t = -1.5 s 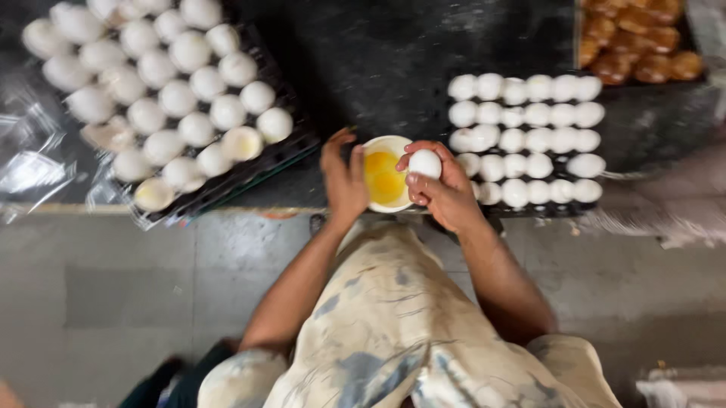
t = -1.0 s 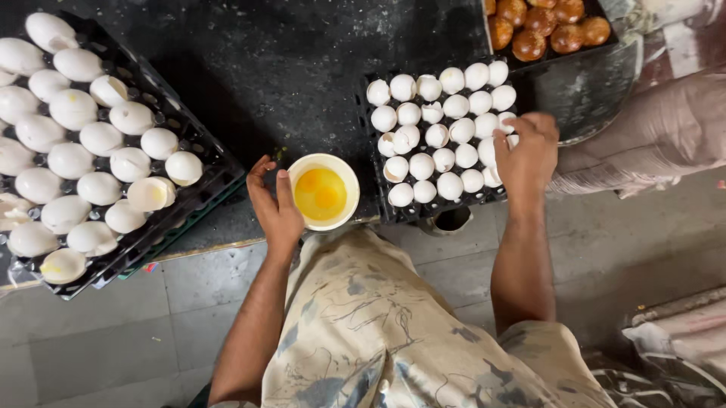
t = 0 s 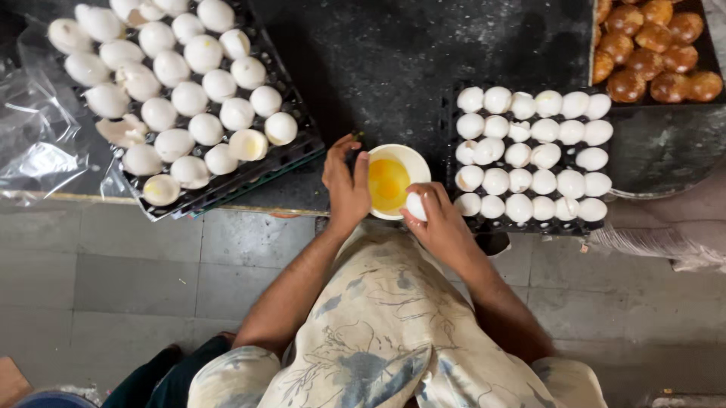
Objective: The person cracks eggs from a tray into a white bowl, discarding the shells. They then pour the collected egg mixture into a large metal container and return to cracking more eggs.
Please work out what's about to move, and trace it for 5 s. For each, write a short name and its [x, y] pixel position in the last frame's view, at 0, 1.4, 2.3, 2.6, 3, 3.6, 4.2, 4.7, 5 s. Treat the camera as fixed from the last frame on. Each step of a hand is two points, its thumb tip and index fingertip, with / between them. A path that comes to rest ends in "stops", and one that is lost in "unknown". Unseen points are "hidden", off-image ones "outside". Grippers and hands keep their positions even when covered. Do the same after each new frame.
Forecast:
white egg: [416, 205] [410, 176] [570, 156] [569, 156] stops
white egg: [572, 131] [572, 131] [572, 131] [568, 130] [560, 127] [561, 124] [437, 207] [417, 181] [418, 189]
right hand: [405, 212]/[414, 188] [396, 188]/[413, 155] [564, 146]/[585, 134] [557, 133]/[577, 126] [554, 136]/[574, 132] [553, 132]/[571, 116] [417, 209]/[431, 189] [397, 189]/[411, 162] [403, 194]/[411, 166]

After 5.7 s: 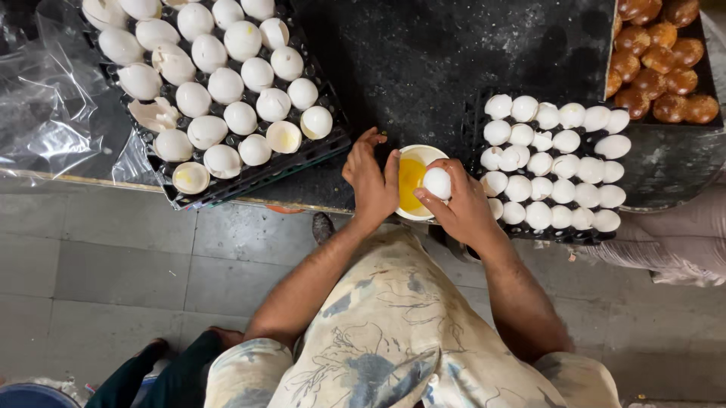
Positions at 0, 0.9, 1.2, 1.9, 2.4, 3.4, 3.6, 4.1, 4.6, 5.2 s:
white egg: [437, 184] [435, 177] [449, 174] [606, 135] [602, 143] stops
white egg: [596, 119] [596, 119] [596, 119] [596, 119] [590, 119] [441, 208] [459, 199] [435, 181] [455, 181] [443, 173]
right hand: [418, 190]/[433, 168] [417, 189]/[429, 158] [432, 185]/[451, 153] [584, 138]/[619, 114] [585, 128]/[601, 108] [430, 215]/[443, 188] [439, 206]/[453, 176] [424, 186]/[432, 163] [442, 187]/[441, 153] [438, 182]/[430, 148]

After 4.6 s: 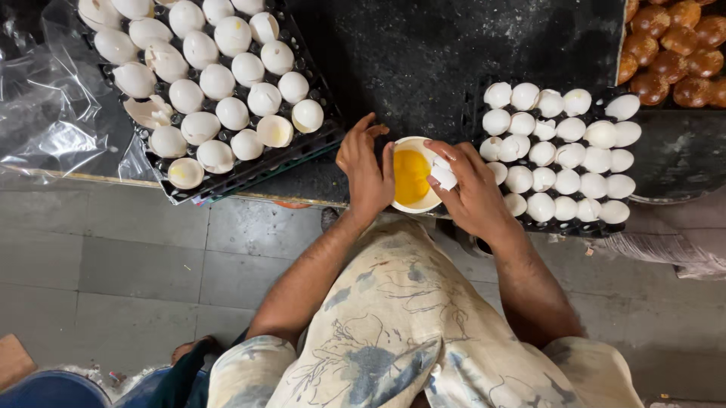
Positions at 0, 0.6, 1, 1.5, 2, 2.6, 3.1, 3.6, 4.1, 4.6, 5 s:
white egg: [442, 171] [432, 164] [467, 158] [604, 105] [600, 99] stops
white egg: [622, 108] [622, 108] [622, 108] [622, 108] [648, 107] [452, 191] [430, 168] [498, 142] [626, 102] stops
white egg: [625, 134] [625, 134] [625, 134] [625, 134] [625, 134] [625, 134] [625, 134] [625, 134] [614, 129] [500, 181] [449, 186]
right hand: [432, 179]/[429, 143] [427, 173]/[418, 138] [484, 166]/[461, 127] [611, 107]/[632, 92] [640, 121]/[669, 95] [430, 199]/[444, 173] [414, 174]/[426, 149] [472, 149]/[489, 130] [597, 133]/[618, 136] [478, 189]/[492, 169] [429, 193]/[442, 168]

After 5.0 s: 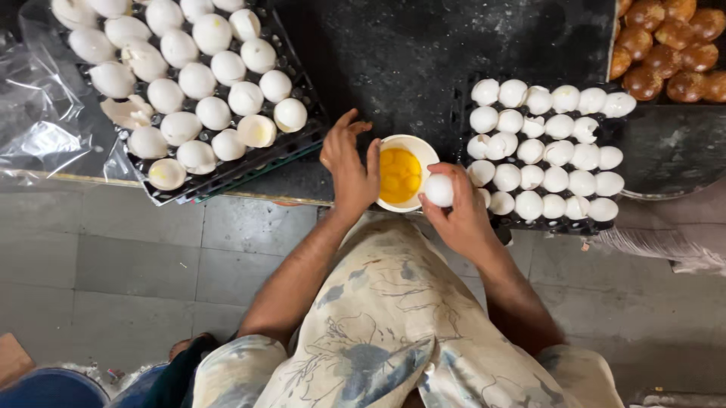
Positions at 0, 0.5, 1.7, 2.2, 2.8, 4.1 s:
white egg: [439, 189] [429, 172] [611, 124] stops
white egg: [609, 158] [609, 158] [535, 181] [436, 188] [439, 167] [610, 149]
white egg: [608, 184] [608, 184] [608, 184] [608, 184] [608, 184] [543, 183]
right hand: [419, 196]/[432, 171] [410, 176]/[425, 148] [528, 188]/[554, 158] [422, 196]/[431, 165] [419, 171]/[438, 144] [520, 193]/[531, 173]

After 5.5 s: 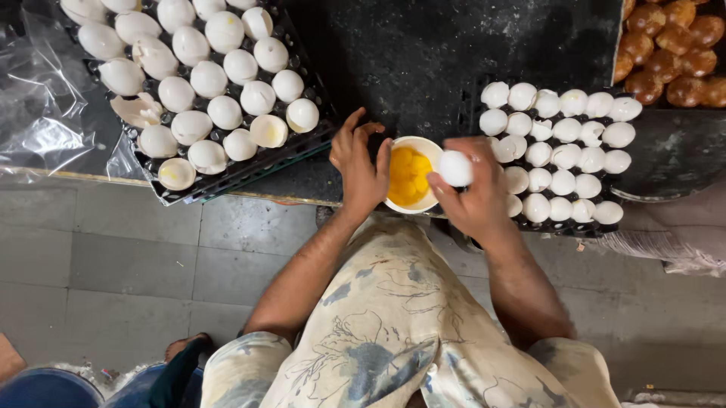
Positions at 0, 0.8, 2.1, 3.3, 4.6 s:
white egg: [588, 186] [588, 186] [588, 186] [588, 186] [342, 80]
white egg: [591, 160] [591, 160] [591, 160] [591, 160] [332, 29]
white egg: [591, 133] [591, 133] [591, 133] [591, 133] outside
white egg: [618, 135] [618, 135] [618, 135] [618, 135] outside
white egg: [616, 161] [616, 161] [616, 161] [616, 161] [373, 16]
white egg: [455, 168] [619, 176] [619, 176] [619, 176] [381, 65]
white egg: [608, 213] [606, 199] [443, 180] [595, 201] [395, 108]
black plastic egg tray: [550, 156] [550, 156] [550, 156] [550, 156] [266, 60]
left hand: [388, 144]/[378, 128] [391, 138]/[383, 127] [397, 138]/[389, 123] [414, 156]/[388, 129] [208, 180]/[154, 159]
right hand: [426, 172]/[447, 141] [592, 203]/[614, 199] [427, 185]/[441, 157] [624, 202]/[633, 201] [431, 69]/[409, 65]

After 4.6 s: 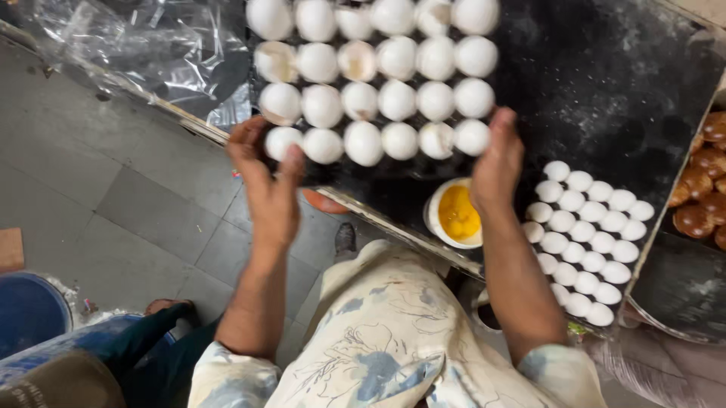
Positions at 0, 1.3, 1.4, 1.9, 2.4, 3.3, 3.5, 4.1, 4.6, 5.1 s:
white egg: [436, 100] [385, 62] stops
white egg: [437, 58] [375, 27] stops
white egg: [476, 57] [400, 22] [400, 22] [400, 22] [400, 22] [400, 22] [400, 22] [400, 22] [400, 22] hidden
white egg: [474, 97] [416, 55] stops
white egg: [472, 137] [423, 89] stops
black plastic egg tray: [375, 66] [325, 48] stops
white egg: hidden [553, 260] [544, 254] [505, 224] [502, 198] [537, 227] [536, 255] [527, 256] hidden hidden
white egg: hidden hidden hidden [551, 268] [551, 268] [551, 268] [551, 268] [551, 268] [549, 248] [517, 222]
left hand: [297, 148]/[258, 117] [459, 171]/[450, 153] [459, 172]/[449, 153] [462, 175]/[446, 149] [465, 173]/[448, 151] [463, 172]/[451, 148] [464, 171]/[450, 147] [462, 170]/[446, 148] [463, 172]/[448, 149] [467, 173]/[453, 149]
right hand: [508, 116]/[485, 109] [535, 257]/[572, 251] [526, 253]/[562, 241] [490, 226]/[514, 205] [484, 200]/[508, 182] [517, 228]/[545, 206] [531, 273]/[553, 245] [549, 282]/[561, 259] [528, 244]/[542, 234] [495, 222]/[519, 203]

